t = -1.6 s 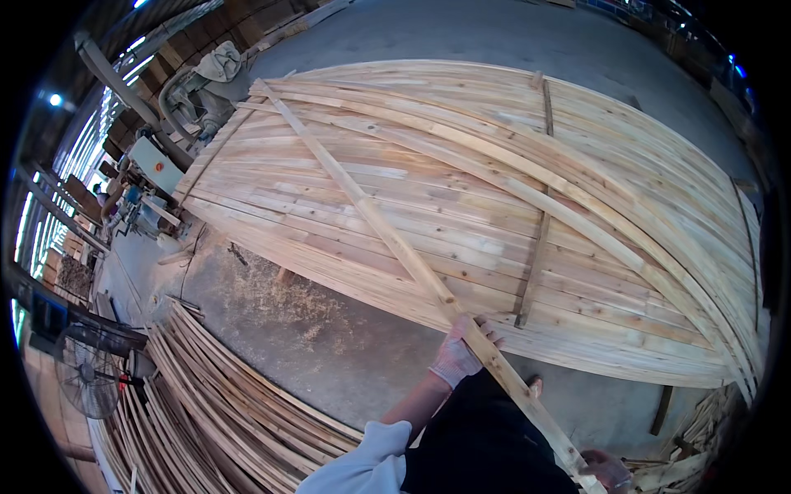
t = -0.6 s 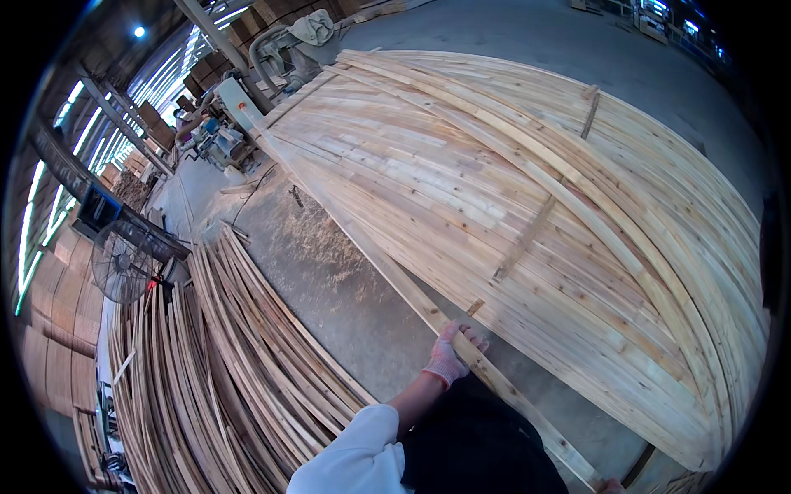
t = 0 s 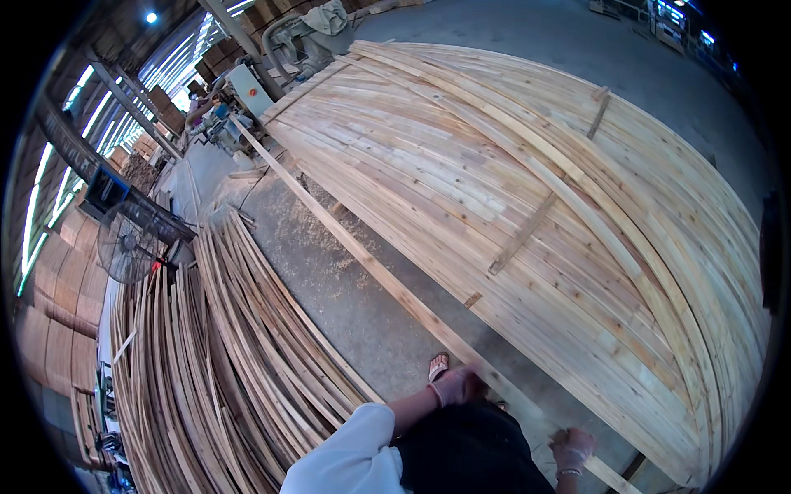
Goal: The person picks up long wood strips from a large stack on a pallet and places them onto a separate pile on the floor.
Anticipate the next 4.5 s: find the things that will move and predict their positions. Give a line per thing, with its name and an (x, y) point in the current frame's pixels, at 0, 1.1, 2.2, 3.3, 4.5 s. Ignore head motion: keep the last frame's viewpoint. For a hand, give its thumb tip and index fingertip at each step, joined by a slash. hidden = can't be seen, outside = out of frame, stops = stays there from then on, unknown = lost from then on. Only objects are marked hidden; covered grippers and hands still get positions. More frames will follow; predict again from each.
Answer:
long pale wood strip: (402, 296) (371, 201) (370, 232) (275, 134) (275, 134)
long pale wood strip: (544, 175) (544, 175) (544, 175) (507, 207) (406, 241)
left hand: (478, 362)/(488, 366) (355, 210)/(373, 214) (364, 242)/(371, 249) (427, 294)/(424, 305) (426, 280)/(445, 300)
right hand: (551, 446)/(565, 436) (541, 330)/(545, 347) (547, 338)/(549, 341) (597, 373)/(601, 368) outside/(545, 481)

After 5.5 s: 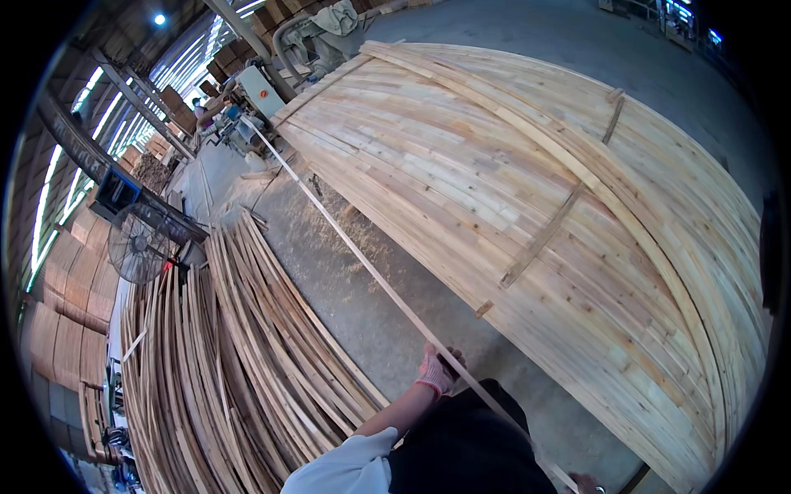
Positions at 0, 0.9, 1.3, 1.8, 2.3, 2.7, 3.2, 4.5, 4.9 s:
long pale wood strip: (402, 305) (359, 263) (316, 198) (343, 195) (349, 214) (357, 221) hidden (243, 120) (243, 120)
long pale wood strip: (575, 167) (575, 167) (575, 167) (575, 167) (575, 167) (575, 167) (575, 167) (457, 211) (424, 213)
left hand: (434, 342)/(454, 349) (431, 318)/(441, 323) (378, 228)/(384, 230) (414, 285)/(434, 296) (394, 269)/(398, 276) (408, 286)/(419, 291) (376, 254)/(386, 261) (433, 290)/(452, 300) (434, 268)/(460, 278)
right hand: (571, 476)/(572, 473) (612, 464)/(613, 476) (598, 399)/(595, 417) (472, 302)/(481, 311) (497, 342)/(510, 349) (441, 312)/(453, 315) (521, 282)/(527, 276) (540, 421)/(544, 413) (528, 469)/(525, 475)

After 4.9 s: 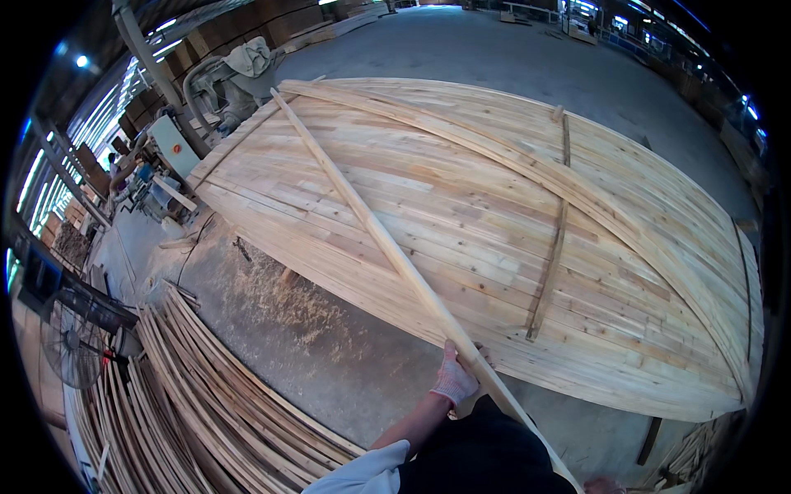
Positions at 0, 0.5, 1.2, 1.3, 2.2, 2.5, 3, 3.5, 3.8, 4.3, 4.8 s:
long pale wood strip: (414, 279) (421, 329) (430, 388) (423, 390) (367, 332) (308, 284) (359, 305) (380, 311) (392, 312) (302, 248) (302, 248)
long pale wood strip: hidden hidden hidden hidden (560, 192) (560, 192) (560, 192) (560, 192) (560, 192) (557, 205) (555, 218)
left hand: (447, 340)/(480, 343) (465, 365)/(495, 374) (472, 401)/(495, 397) (478, 406)/(493, 405) (379, 325)/(387, 326) (315, 275)/(324, 277) (468, 388)/(486, 387) (382, 344)/(400, 345) (443, 369)/(457, 368) (386, 375)/(410, 379) (395, 406)/(415, 408)
right hand: (589, 472)/(586, 477) (611, 471)/(613, 474) (625, 446)/(628, 447) (618, 441)/(620, 442) (655, 406)/(654, 416) (610, 374)/(613, 388) (471, 354)/(476, 350) (542, 377)/(546, 374) (578, 326)/(578, 324) (653, 262)/(644, 261) (649, 276)/(641, 276)

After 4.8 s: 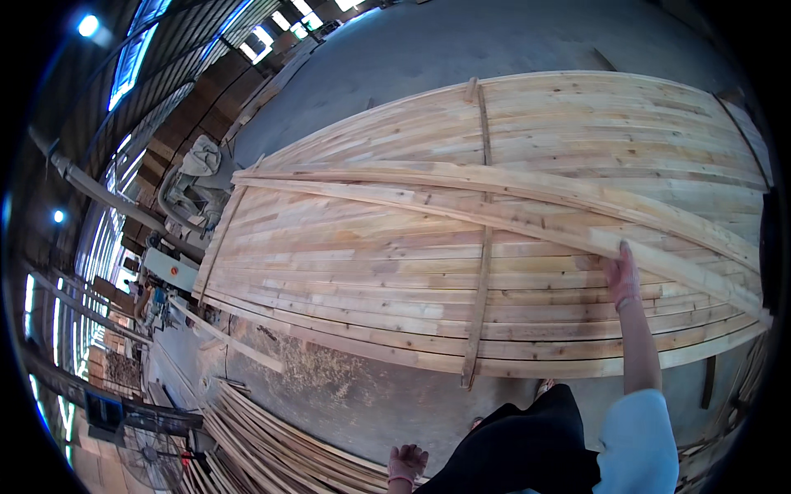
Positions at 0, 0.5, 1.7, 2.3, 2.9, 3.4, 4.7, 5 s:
long pale wood strip: (494, 220) (483, 222) (345, 377) (368, 440) (391, 439) (382, 440) (310, 399) (307, 407)
long pale wood strip: (494, 210) (483, 214) (475, 228) stops
left hand: (391, 449)/(405, 449) (411, 416)/(419, 423) (428, 412)/(442, 413) (450, 446)/(458, 445) (502, 437)/(507, 437) (538, 443)/(545, 429) (325, 381)/(334, 376) (366, 404)/(386, 393)
right hand: (624, 245)/(616, 246) (650, 276)/(655, 252) (599, 493)/(611, 481) (652, 463)/(660, 452) (601, 450)/(606, 442) (661, 424)/(661, 417) (652, 398)/(654, 404) (539, 404)/(552, 410)

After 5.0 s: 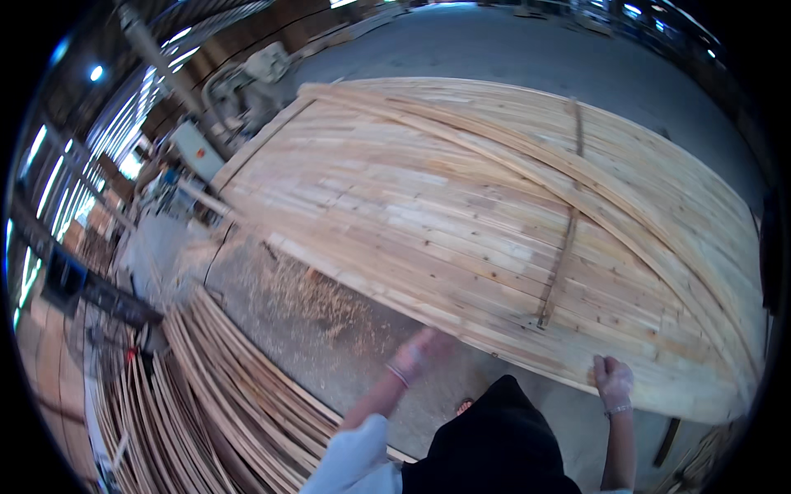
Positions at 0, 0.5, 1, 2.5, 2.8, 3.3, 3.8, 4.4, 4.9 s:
long pale wood strip: (395, 300) (397, 309) (379, 310) (243, 186) (243, 186) (243, 186) hidden hidden hidden
long pale wood strip: hidden hidden hidden (591, 170) (508, 192) (461, 245) (493, 322) (467, 389) (475, 380)
left hand: (431, 326)/(447, 323) (450, 342)/(462, 343) (458, 360)/(471, 362) (478, 308)/(497, 313) (510, 271)/(536, 275) (503, 315)/(512, 318) (531, 365)/(535, 369) (507, 398)/(510, 398) (557, 398)/(563, 396)
right hand: (599, 360)/(604, 371) (570, 375)/(578, 369) (515, 377)/(524, 370) (673, 301)/(674, 300) (613, 407)/(607, 407) outside outside (652, 462)/(654, 458) (627, 438)/(633, 426)

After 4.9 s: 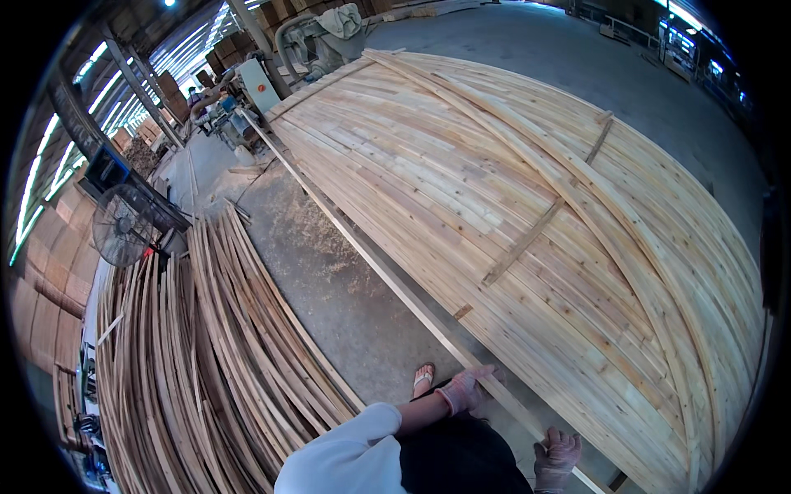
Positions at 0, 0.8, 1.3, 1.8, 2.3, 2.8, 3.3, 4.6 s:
long pale wood strip: (402, 293) (338, 199) (366, 219) (398, 254) (381, 249) (342, 190) (303, 130) (303, 130)
long pale wood strip: (562, 186) (562, 186) (562, 186) (562, 186) (562, 186) (562, 186) (539, 237) (417, 291)
left hand: (489, 366)/(497, 369) (343, 202)/(352, 205) (442, 308)/(449, 315) (392, 258)/(396, 263) (424, 295)/(438, 305) (402, 263)/(413, 267) (413, 291)/(427, 291) (441, 307)/(445, 313)
right hand: (545, 445)/(555, 435) (558, 371)/(562, 381) (439, 282)/(451, 287) (490, 342)/(503, 345) (446, 305)/(458, 297) (643, 315)/(650, 308) (603, 354)/(607, 353) outside

